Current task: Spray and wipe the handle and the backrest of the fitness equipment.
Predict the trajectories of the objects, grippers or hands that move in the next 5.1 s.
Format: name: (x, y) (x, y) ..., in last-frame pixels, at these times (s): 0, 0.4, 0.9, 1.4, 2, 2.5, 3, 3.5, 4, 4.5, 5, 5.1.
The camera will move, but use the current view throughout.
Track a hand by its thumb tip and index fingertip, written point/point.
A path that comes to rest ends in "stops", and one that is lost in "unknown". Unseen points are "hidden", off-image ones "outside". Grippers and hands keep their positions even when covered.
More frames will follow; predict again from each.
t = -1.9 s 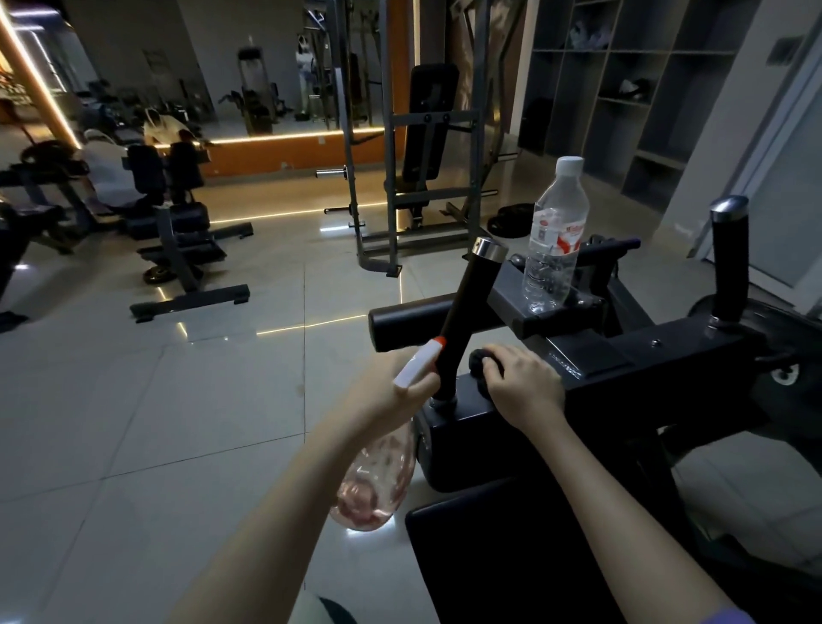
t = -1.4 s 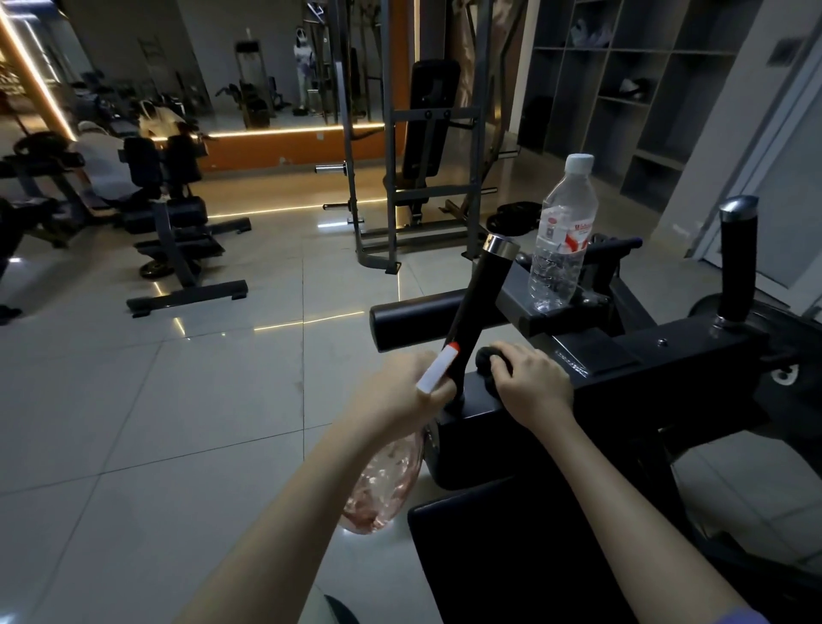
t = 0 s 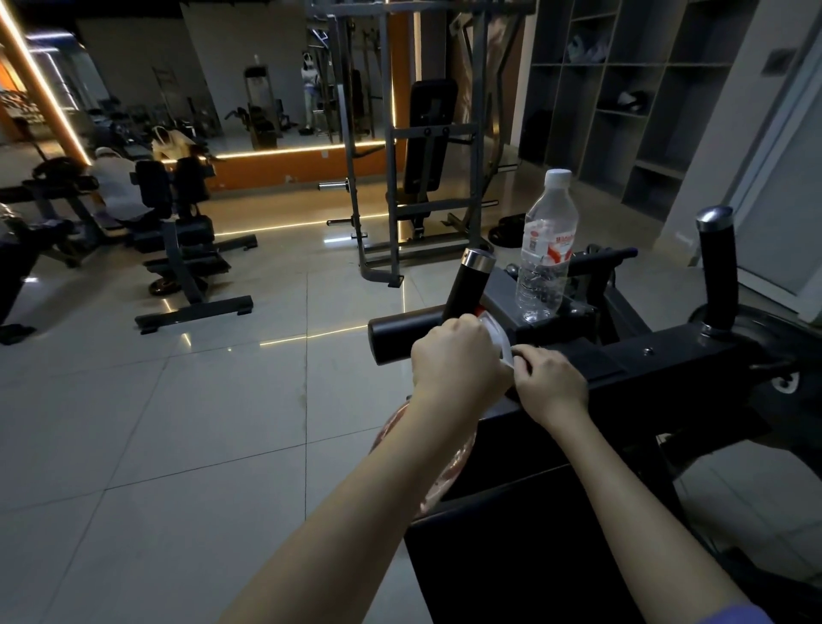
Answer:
pink spray bottle: (452, 457) (447, 458) (423, 511) (409, 525) (395, 493) (376, 487) (365, 489) (379, 489) (374, 480) (370, 483) (359, 487) (353, 493)
dark cleaning cloth: (516, 368) (529, 366) (532, 365) (528, 366) (477, 297) (462, 336) (449, 376) (450, 408) (467, 269) (443, 276) (426, 319) (419, 330)
left hand: (491, 328)/(472, 328) (489, 330)/(473, 332) (463, 388)/(453, 370) (445, 395)/(436, 374) (411, 384)/(405, 394) (388, 387)/(385, 405) (376, 396)/(371, 411) (392, 391)/(385, 407) (387, 387)/(384, 400) (383, 390)/(380, 405) (370, 396)/(365, 414) (363, 401)/(359, 420)
right hand: (518, 356)/(513, 355) (544, 357)/(536, 350) (546, 357)/(538, 348) (534, 361)/(536, 352) (507, 257)/(504, 247) (473, 318)/(482, 294) (449, 373)/(450, 345) (458, 404)/(454, 402) (460, 243)/(458, 245) (453, 275)/(453, 269) (422, 316)/(434, 320) (421, 322)/(429, 328)

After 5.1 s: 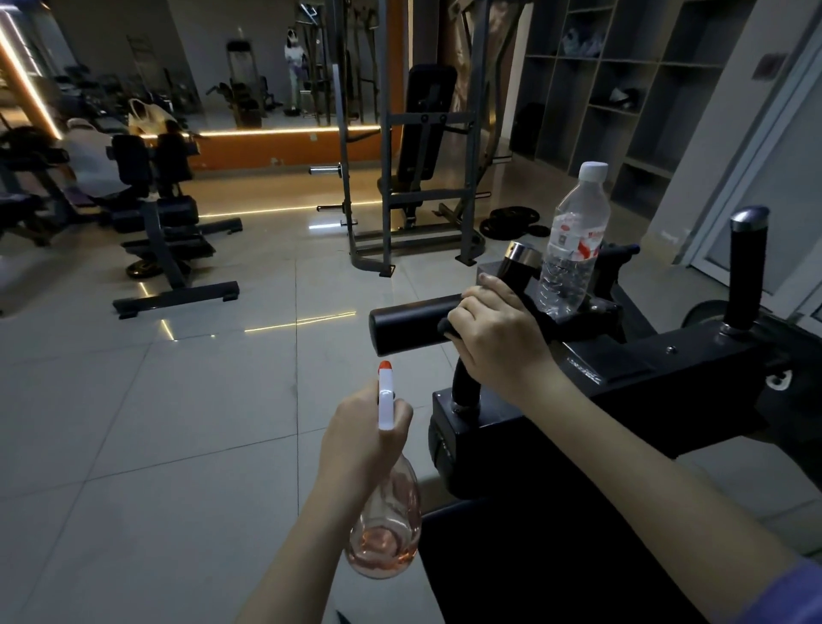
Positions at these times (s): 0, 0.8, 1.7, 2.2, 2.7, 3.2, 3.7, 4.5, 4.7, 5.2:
pink spray bottle: (387, 497) (370, 514) (377, 486) (378, 499) (384, 510) (386, 500) (395, 492) (389, 491) (384, 500) (370, 503)
dark cleaning cloth: (453, 327) (441, 420) (487, 329) (476, 377) (474, 408) (525, 284) (477, 388) (537, 267) (540, 285) (496, 357)
left hand: (393, 400)/(391, 420) (376, 410)/(377, 434) (389, 389)/(386, 411) (389, 401)/(385, 422) (396, 412)/(394, 430) (397, 400)/(397, 421) (413, 395)/(405, 415) (398, 396)/(396, 412) (395, 403)/(389, 423) (376, 403)/(375, 419)
right hand: (458, 318)/(464, 326) (440, 407)/(442, 409) (480, 343)/(497, 297) (454, 394)/(472, 363) (471, 433)/(461, 401) (541, 255)/(541, 243) (486, 401)/(473, 379) (475, 273)/(481, 277) (466, 306)/(471, 307) (436, 381)/(442, 396)

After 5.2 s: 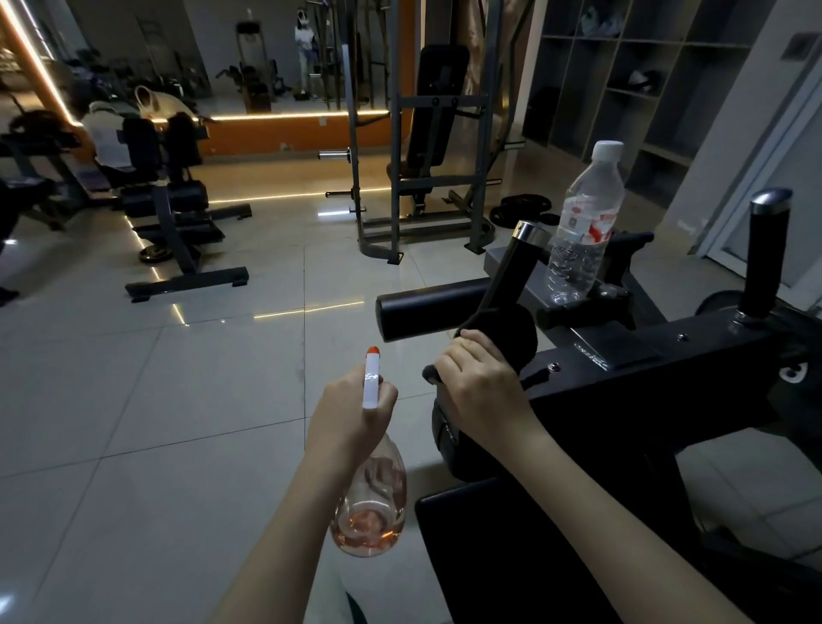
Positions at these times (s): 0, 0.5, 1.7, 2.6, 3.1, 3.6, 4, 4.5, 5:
pink spray bottle: (372, 479) (379, 468) (405, 502) (604, 427) (644, 377) (658, 348) (672, 305) (696, 314) (696, 332)
dark cleaning cloth: (501, 337) (512, 384) (501, 381) (679, 349) (695, 354) (712, 359) (754, 365) (773, 386) (779, 393)
left hand: (380, 381)/(379, 397) (390, 372)/(388, 394) (419, 400)/(411, 414) (651, 340)/(620, 351) (705, 298)/(671, 317) (721, 277)/(705, 289) (750, 239)/(727, 260) (783, 243)/(750, 264) (786, 273)/(769, 286)
right hand: (440, 361)/(446, 375) (506, 372)/(501, 375) (505, 378)/(498, 362) (680, 338)/(685, 333) (683, 343)/(719, 332) (710, 344)/(734, 329) (748, 348)/(766, 348) (807, 363)/(786, 365) (821, 371)/(800, 373)

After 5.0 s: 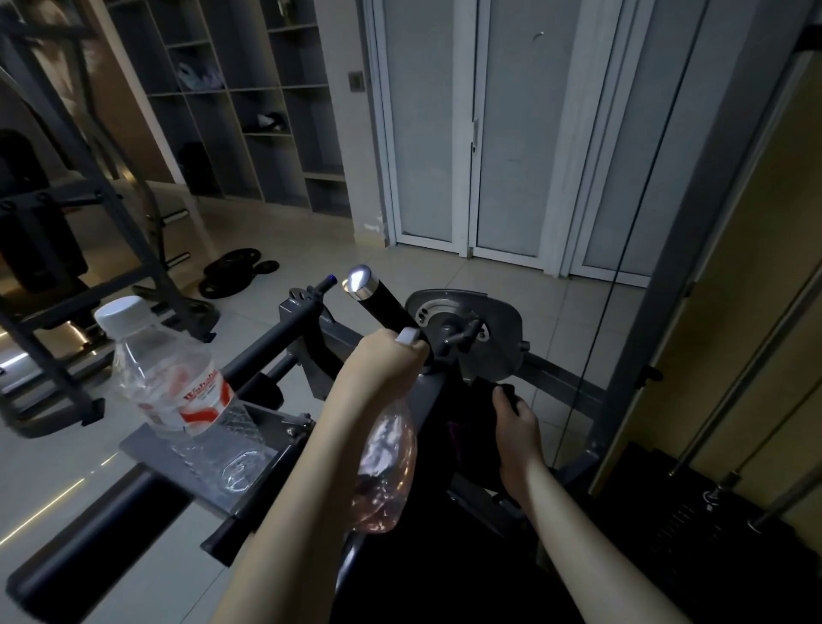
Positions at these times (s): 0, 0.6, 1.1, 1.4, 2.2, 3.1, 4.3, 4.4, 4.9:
pink spray bottle: (384, 450) (370, 438) (352, 437) (386, 455) (348, 463) (334, 477) (330, 475) stops
dark cleaning cloth: (480, 425) (475, 432) (476, 432) (478, 435) (464, 333) (437, 361) (354, 287) (354, 286) (376, 296)
left hand: (416, 340)/(412, 362) (387, 318)/(376, 344) (385, 307)/(395, 328) (408, 350)/(408, 370) (354, 340)/(348, 369) (327, 363)/(320, 374) (318, 366)/(314, 376) (318, 364)/(315, 371) (316, 361)/(316, 367)
right hand: (492, 389)/(482, 393) (494, 399)/(484, 403) (495, 396)/(489, 404) (495, 396)/(496, 402) (466, 292)/(453, 298) (438, 342)/(440, 326) (340, 292)/(348, 273) (342, 287)/(346, 270) (334, 232)/(349, 271)

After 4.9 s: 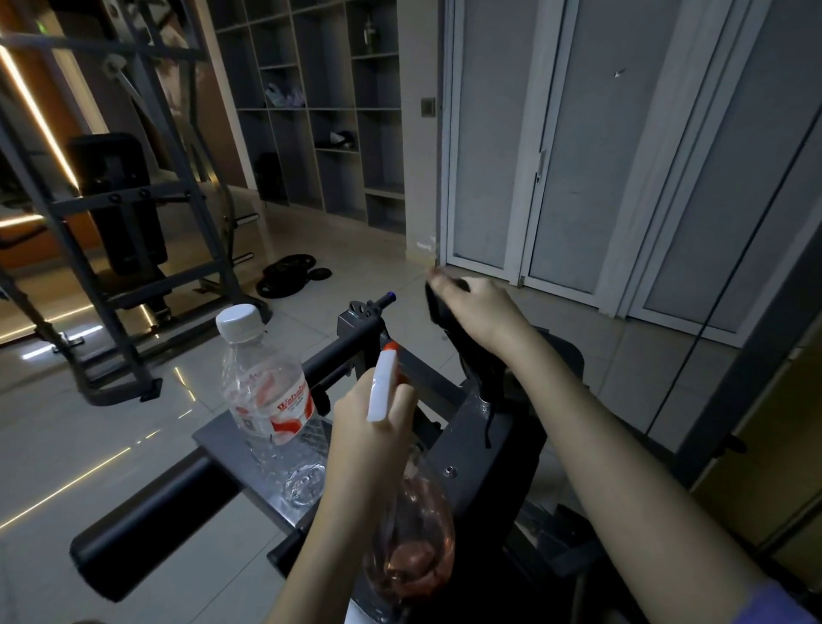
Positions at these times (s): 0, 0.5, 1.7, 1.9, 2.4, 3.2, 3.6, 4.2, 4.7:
pink spray bottle: (411, 504) (418, 506) (420, 505) (421, 503) (420, 496) (407, 502) (402, 494) (392, 491) (394, 492)
dark cleaning cloth: (462, 328) (490, 375) (504, 389) (489, 366) (470, 329) (500, 391) (499, 403) (433, 350) (498, 372)
left hand: (408, 390)/(405, 395) (415, 393)/(418, 399) (422, 388)/(423, 395) (422, 387)/(419, 394) (422, 388)/(419, 398) (418, 386)/(409, 405) (411, 381)/(392, 402) stops
right hand: (433, 262)/(436, 299) (506, 341)/(500, 340) (510, 375)/(503, 362) (501, 328)/(502, 329) (483, 307)/(472, 297) (515, 393)/(501, 381) (509, 399)/(508, 377) (450, 343)/(429, 329) (475, 390)/(471, 388)

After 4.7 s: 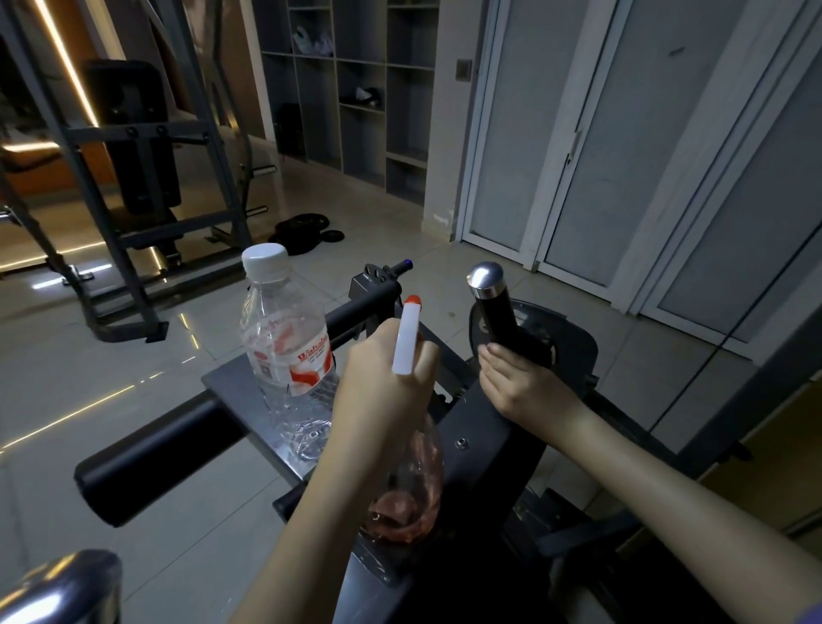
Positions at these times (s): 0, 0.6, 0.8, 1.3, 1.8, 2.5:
dark cleaning cloth: (520, 350) (501, 393) (556, 351) (515, 363) (514, 376) (503, 324)
right hand: (495, 366)/(489, 363) (495, 384)/(492, 374) (571, 325)/(577, 327) (532, 338)/(535, 320) (522, 359)/(518, 339) (526, 303)/(528, 279)

